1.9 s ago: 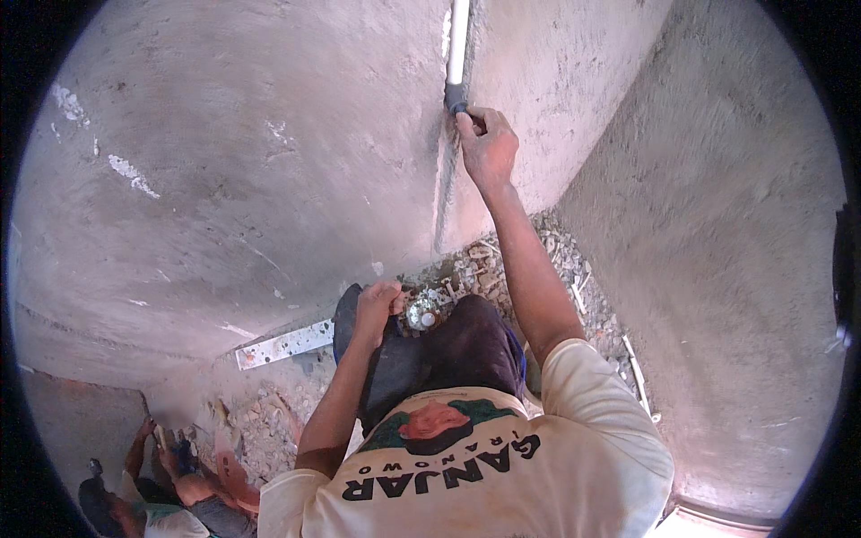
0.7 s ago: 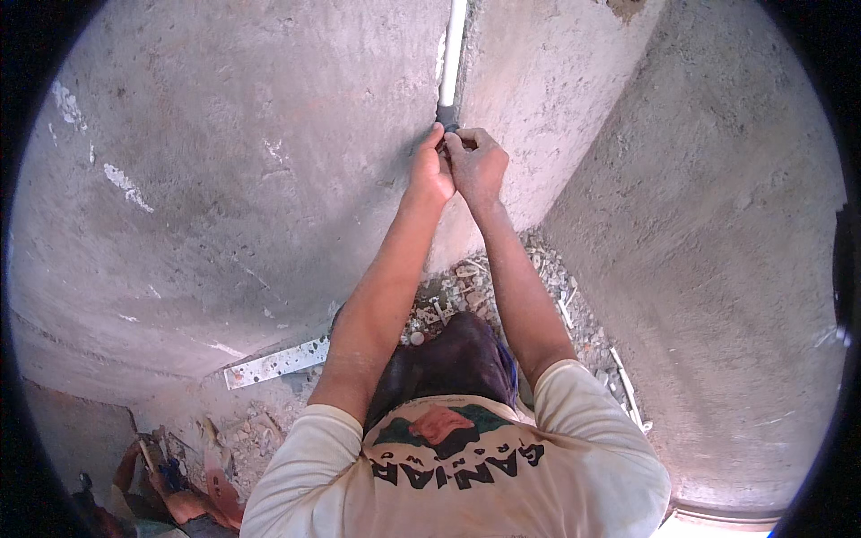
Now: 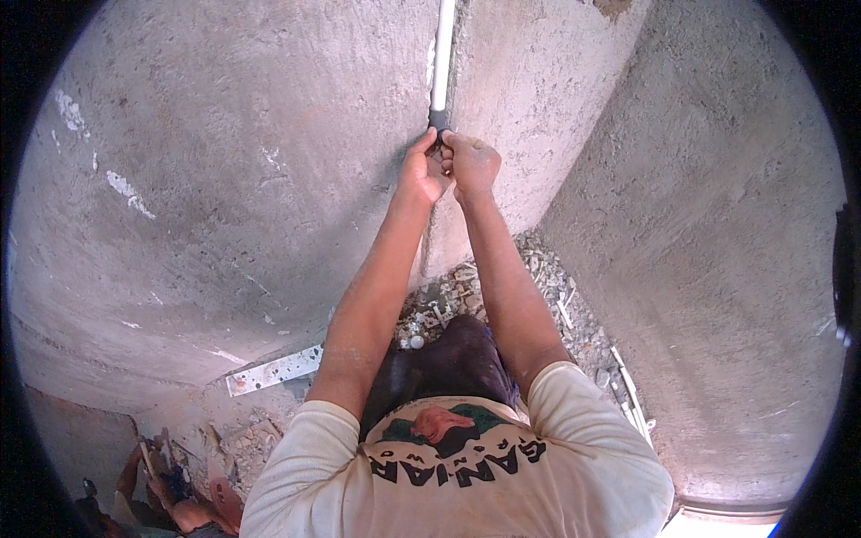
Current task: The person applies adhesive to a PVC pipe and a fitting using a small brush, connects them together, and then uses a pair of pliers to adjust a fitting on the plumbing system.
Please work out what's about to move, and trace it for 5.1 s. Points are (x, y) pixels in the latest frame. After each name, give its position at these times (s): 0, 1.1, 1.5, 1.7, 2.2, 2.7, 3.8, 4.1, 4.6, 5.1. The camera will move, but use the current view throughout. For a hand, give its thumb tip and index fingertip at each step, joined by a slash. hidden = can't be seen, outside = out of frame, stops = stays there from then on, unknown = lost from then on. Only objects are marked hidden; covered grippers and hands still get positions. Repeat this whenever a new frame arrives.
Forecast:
right hand: (448, 134)/(448, 142) (453, 135)/(444, 148) (445, 137)/(456, 150) (449, 139)/(459, 149) (449, 146)/(460, 150) (453, 149)/(464, 142) (446, 146)/(460, 141) (445, 142)/(459, 143) (448, 138)/(458, 146) (450, 146)/(464, 154)

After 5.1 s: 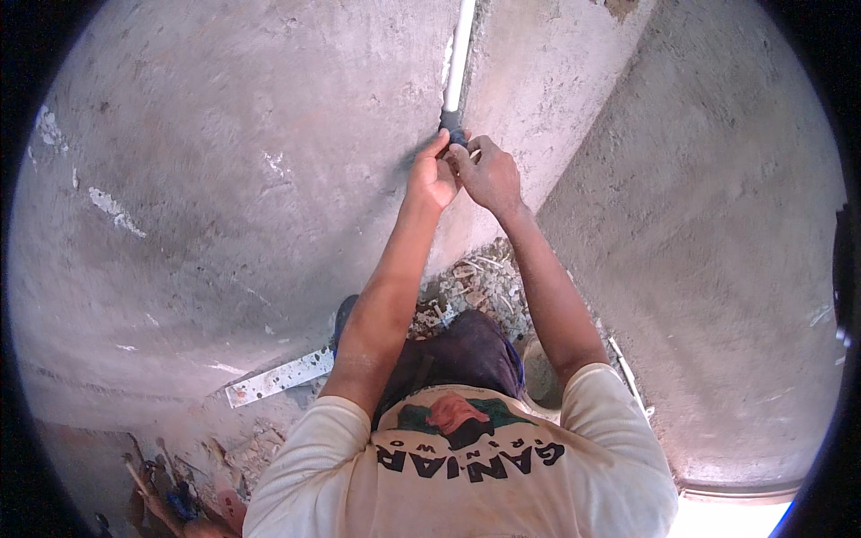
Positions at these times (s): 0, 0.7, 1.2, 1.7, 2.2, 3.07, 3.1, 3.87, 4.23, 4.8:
right hand: (459, 147)/(472, 155) (461, 141)/(470, 151) (473, 145)/(479, 152) (456, 142)/(455, 153) (457, 134)/(450, 147) (459, 137)/(445, 154) (460, 137)/(443, 153) (471, 137)/(458, 158) (455, 136)/(463, 149) (453, 139)/(469, 148)

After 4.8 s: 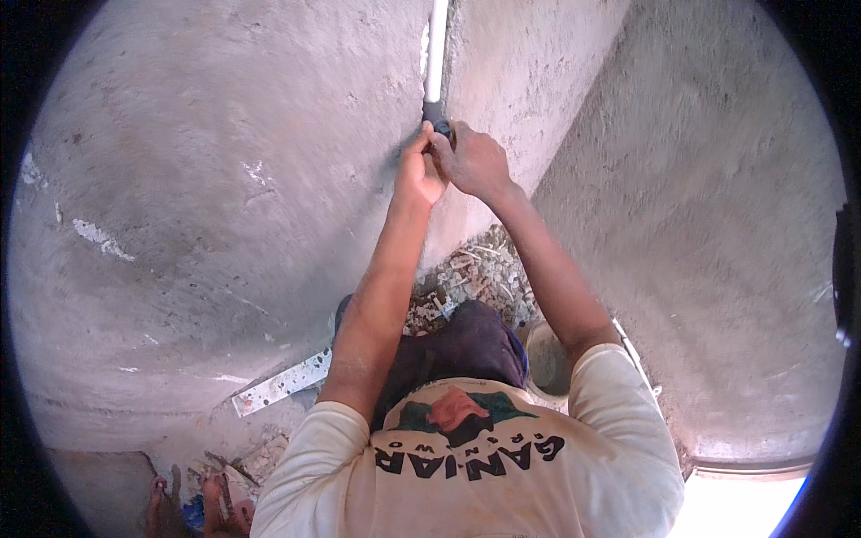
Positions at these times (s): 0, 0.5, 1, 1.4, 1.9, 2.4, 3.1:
left hand: (422, 122)/(438, 126) (426, 127)/(442, 133) (422, 129)/(437, 133) (424, 125)/(436, 125) (437, 126)/(445, 141) (451, 117)/(464, 128) (452, 118)/(461, 124)
right hand: (440, 131)/(457, 139) (452, 129)/(441, 148) (439, 128)/(443, 140) (441, 129)/(452, 137) (460, 129)/(450, 153) (456, 125)/(456, 136) (479, 145)/(465, 133)

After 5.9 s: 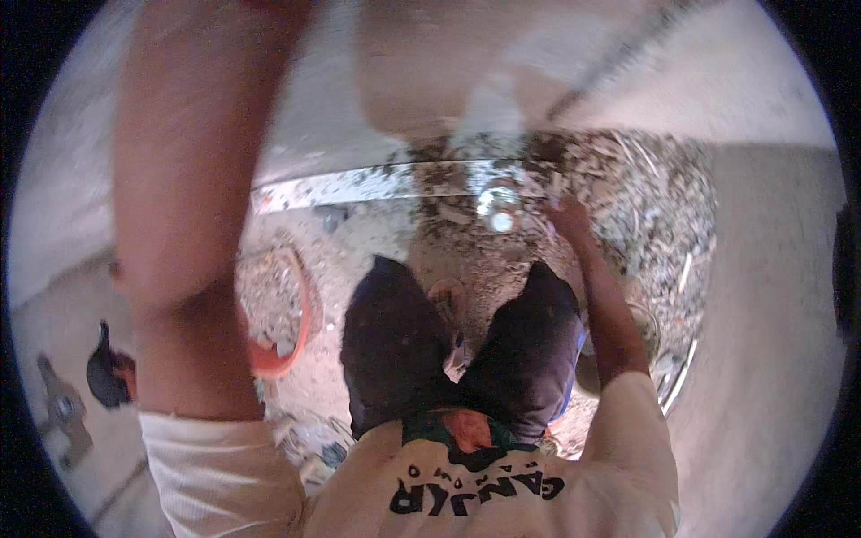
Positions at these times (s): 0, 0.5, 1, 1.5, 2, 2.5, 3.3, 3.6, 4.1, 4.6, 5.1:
right hand: (548, 205)/(561, 207) (570, 300)/(576, 303) (476, 479)/(495, 468) (265, 468)/(287, 450) (282, 282)/(294, 264) (176, 271)/(185, 254) (186, 392)/(194, 383) (209, 426)/(214, 420) (245, 424)/(245, 418) (274, 457)/(277, 454) (284, 460)/(277, 457)

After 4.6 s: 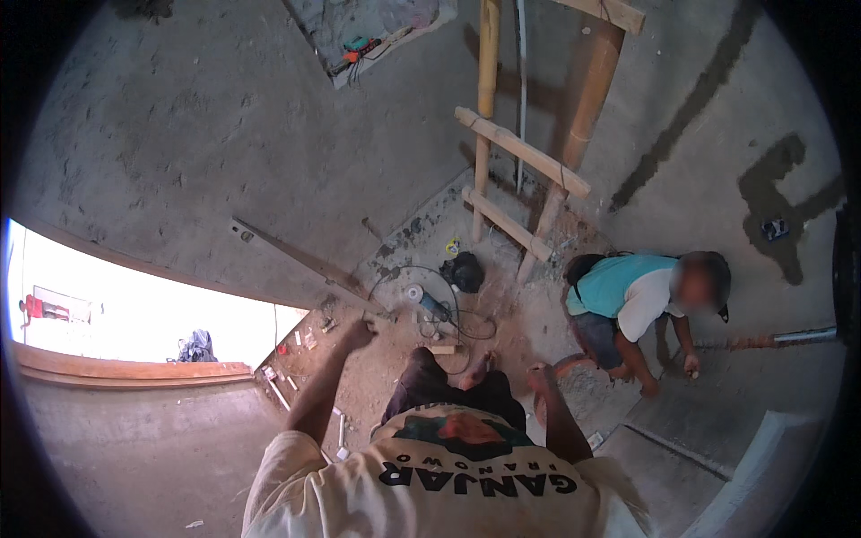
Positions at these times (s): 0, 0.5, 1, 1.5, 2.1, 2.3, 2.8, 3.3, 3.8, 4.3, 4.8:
orange-handled pliers: (354, 58) (354, 58) (359, 51) (358, 47) (359, 43) (344, 39) (342, 36) (339, 35) (343, 34) (330, 29) (444, 330)
green tape measure: (358, 44) (358, 44) (349, 48) (349, 44) (369, 47) (351, 48) (348, 50) (348, 51) (352, 51) (345, 57) (345, 57)
left hand: (358, 345)/(358, 336) (353, 98)/(348, 89) (353, 64)/(350, 52) (351, 60)/(343, 44) (354, 55)/(351, 51) (344, 46)/(349, 46) (338, 39)/(347, 36) (342, 38)/(342, 36) (342, 28)/(349, 35) (345, 36)/(348, 42) (437, 327)/(438, 325)
right hand: (515, 372)/(514, 376) (510, 421)/(515, 423) (446, 417)/(447, 420) (456, 407)/(455, 409) (448, 415)/(450, 420) (449, 407)/(447, 412) (441, 409)/(438, 414) (439, 412)/(435, 416) (431, 422)/(429, 424) (431, 442)/(430, 442) (451, 472)/(453, 470)

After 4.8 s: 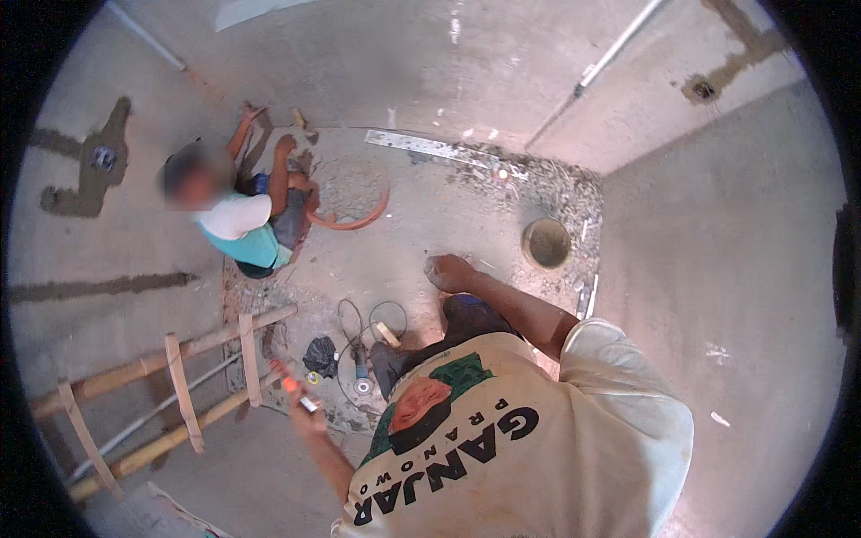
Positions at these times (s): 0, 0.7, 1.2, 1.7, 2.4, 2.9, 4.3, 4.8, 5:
orange-handled pliers: (293, 386) (438, 287) (431, 240) (465, 186) (496, 177) (549, 177) (573, 123) (579, 117) (582, 117)
left hand: (295, 392)/(297, 390) (436, 291)/(435, 294) (418, 224)/(417, 236) (329, 154)/(317, 145) (410, 178)/(402, 177) (457, 233)/(453, 236) (560, 124)/(560, 123) (582, 113)/(583, 116) (582, 113)/(585, 117)
right hand: (432, 275)/(433, 272) (446, 291)/(438, 268) (445, 248)/(442, 243) (470, 194)/(471, 191) (505, 189)/(496, 189) (556, 193)/(548, 190) (567, 137)/(569, 129) (574, 129)/(574, 122) (579, 129)/(576, 122)

